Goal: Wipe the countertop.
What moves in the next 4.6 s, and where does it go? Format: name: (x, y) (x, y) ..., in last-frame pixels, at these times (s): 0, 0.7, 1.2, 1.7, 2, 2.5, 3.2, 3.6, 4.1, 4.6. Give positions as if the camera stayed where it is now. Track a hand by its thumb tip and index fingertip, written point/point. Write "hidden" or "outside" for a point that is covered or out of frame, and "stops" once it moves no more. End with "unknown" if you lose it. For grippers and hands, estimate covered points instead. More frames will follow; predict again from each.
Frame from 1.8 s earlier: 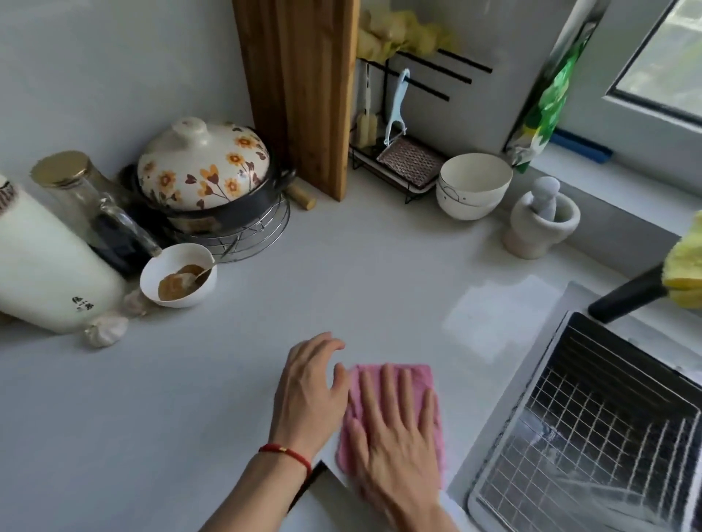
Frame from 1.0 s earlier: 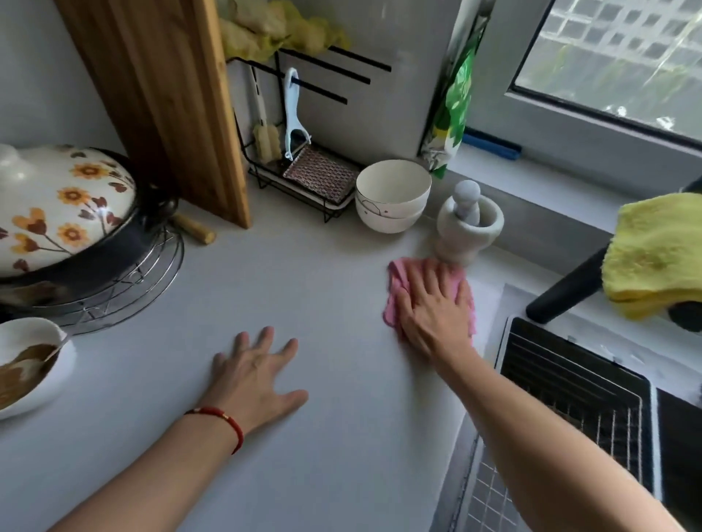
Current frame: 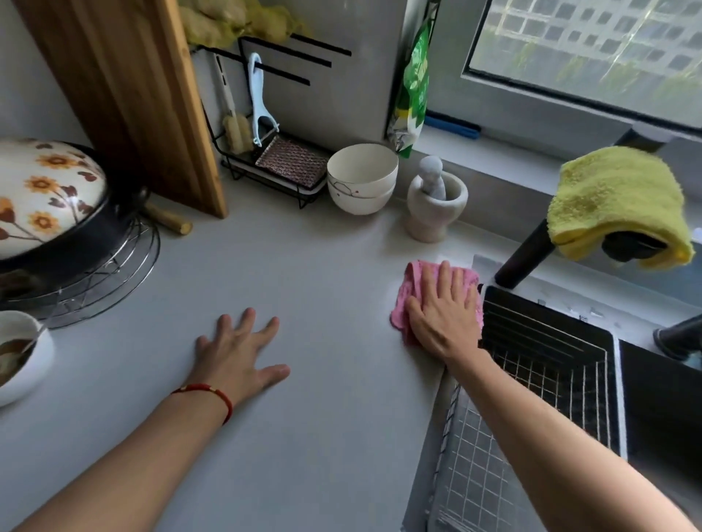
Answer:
pink cloth: (439, 302) outside (153, 369) (212, 449) outside outside outside outside outside outside
left hand: (290, 362)/(279, 314) outside/(164, 499) outside outside outside outside outside outside outside outside
right hand: (416, 292)/(436, 261) outside/(229, 495) (117, 382)/(121, 337) (180, 455)/(194, 392) outside outside outside outside outside outside

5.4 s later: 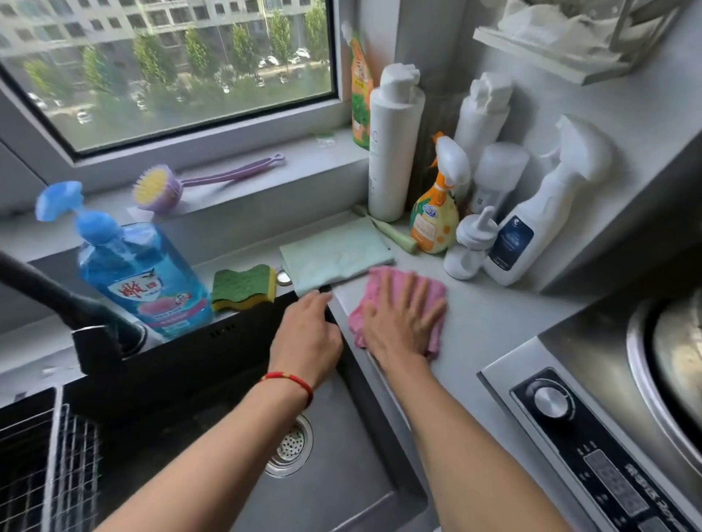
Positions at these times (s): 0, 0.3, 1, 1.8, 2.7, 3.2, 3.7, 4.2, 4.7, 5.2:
pink cloth: (399, 310) (446, 331) (339, 317) (245, 288) (290, 354) (262, 391) (150, 350) (98, 443) (10, 378) (46, 351)
green and yellow sponge: (244, 287) (244, 287) (263, 289) (217, 353) (262, 277) (252, 285) stops
left hand: (321, 322)/(327, 290) (309, 357)/(311, 319) (261, 297)/(254, 268) (226, 370)/(198, 345) (256, 289)/(254, 263) (183, 416)/(193, 378) (42, 476)/(49, 428) outside outside outside
right hand: (372, 299)/(388, 269) (424, 316)/(455, 295) (329, 320)/(308, 300) (237, 308)/(224, 273) (295, 326)/(276, 310) (266, 360)/(245, 361) (145, 369)/(139, 359) (114, 407)/(104, 426) outside outside/(17, 338)

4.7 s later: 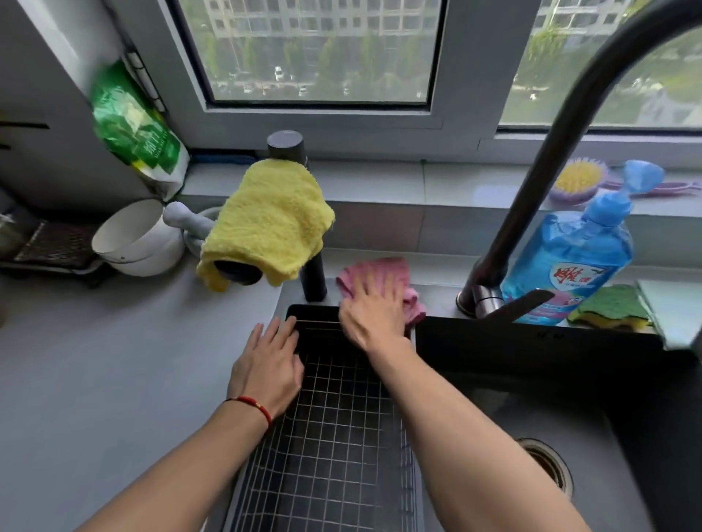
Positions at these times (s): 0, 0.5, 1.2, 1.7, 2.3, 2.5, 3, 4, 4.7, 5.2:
pink cloth: (381, 290) (403, 280) (373, 273) (352, 270) (274, 296) (279, 290) (246, 307) (154, 528) outside outside
left hand: (298, 353)/(294, 336) (299, 358)/(291, 325) (285, 363)/(296, 325) (272, 366)/(295, 334) (276, 362)/(271, 335) (269, 361)/(263, 339) (270, 368)/(256, 342) outside outside outside
right hand: (350, 298)/(357, 268) (363, 277)/(380, 259) (356, 288)/(347, 260) (339, 291)/(314, 274) (268, 323)/(262, 302) (268, 300)/(273, 288) (265, 339)/(233, 327) outside/(101, 523) outside outside

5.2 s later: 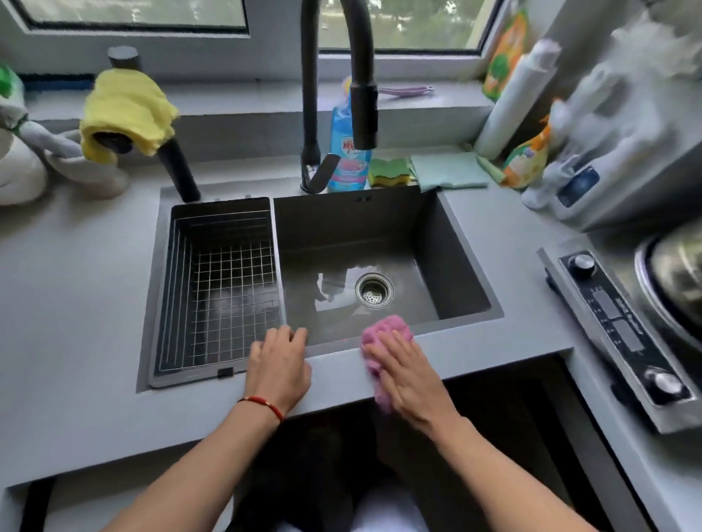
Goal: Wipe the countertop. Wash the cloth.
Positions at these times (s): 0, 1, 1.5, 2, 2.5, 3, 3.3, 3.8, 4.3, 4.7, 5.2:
pink cloth: (386, 353) (433, 306) (410, 256) (396, 229) (363, 233) (370, 254) (365, 267) (367, 273) (360, 268) (384, 256) (373, 262)
left hand: (301, 356)/(303, 342) (424, 289)/(407, 286) (415, 227)/(398, 233) (403, 201)/(396, 193) (352, 213)/(349, 214) (365, 249)/(371, 239) (356, 266)/(367, 266) (366, 258)/(367, 265) (364, 258)/(370, 265) (372, 256)/(384, 243) (353, 263)/(354, 254)
right hand: (384, 369)/(372, 343) (442, 294)/(431, 281) (408, 241)/(409, 228) (409, 203)/(395, 200) (347, 168)/(338, 162) (363, 252)/(366, 273) (372, 264)/(374, 259) (366, 254)/(365, 257) (340, 165)/(331, 160) (364, 225)/(359, 255) (370, 276)/(378, 275)

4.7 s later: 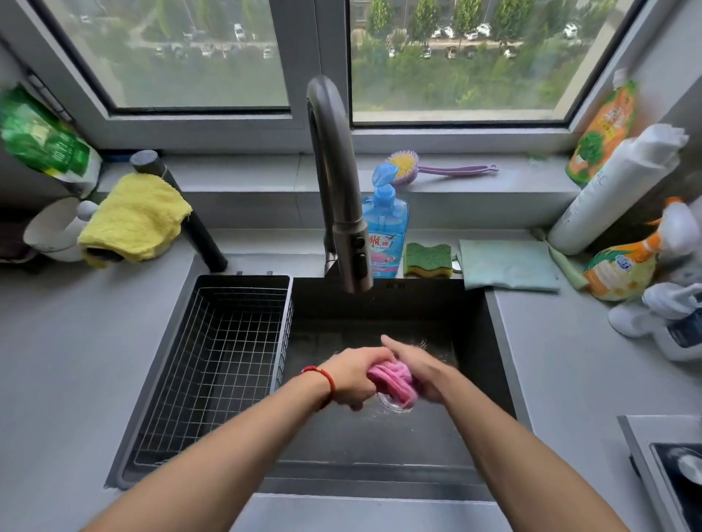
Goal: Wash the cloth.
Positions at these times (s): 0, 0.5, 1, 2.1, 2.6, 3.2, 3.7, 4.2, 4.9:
pink cloth: (393, 382) (382, 380) (382, 385) (376, 385) (387, 402) (379, 386) (374, 389) (368, 392) (361, 402)
left hand: (374, 383)/(394, 368) (359, 376)/(365, 363) (359, 393)/(366, 386) (378, 408)/(368, 405) (370, 376)/(372, 374) (390, 413)/(376, 406) (414, 432)/(382, 427) (359, 399)/(360, 378) (336, 388)/(336, 365)
right hand: (377, 336)/(367, 368) (371, 404)/(384, 400) (392, 392)/(383, 383) (379, 413)/(385, 400) (362, 410)/(340, 401) (377, 380)/(381, 365) (377, 387)/(391, 386) (376, 416)/(386, 410) (369, 425)/(378, 402)

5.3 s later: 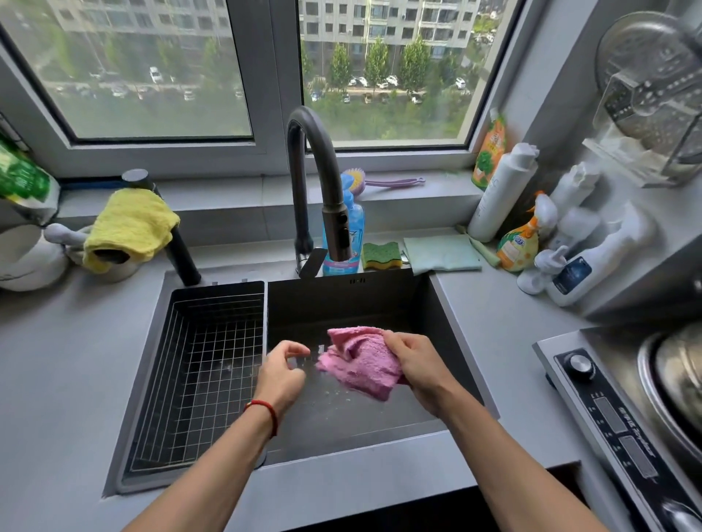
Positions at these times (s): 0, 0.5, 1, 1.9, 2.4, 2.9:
pink cloth: (360, 360) (366, 371) (363, 354) (410, 327) (450, 269) (442, 248)
left hand: (295, 378)/(313, 359) (364, 355)/(366, 342) (363, 337)/(360, 341) (399, 314)/(394, 322) (442, 265)/(433, 263) (424, 263)/(434, 243)
right hand: (383, 332)/(373, 356) (408, 340)/(391, 349) (378, 325)/(369, 326) (428, 317)/(429, 320) (464, 261)/(468, 262) (460, 268)/(451, 247)

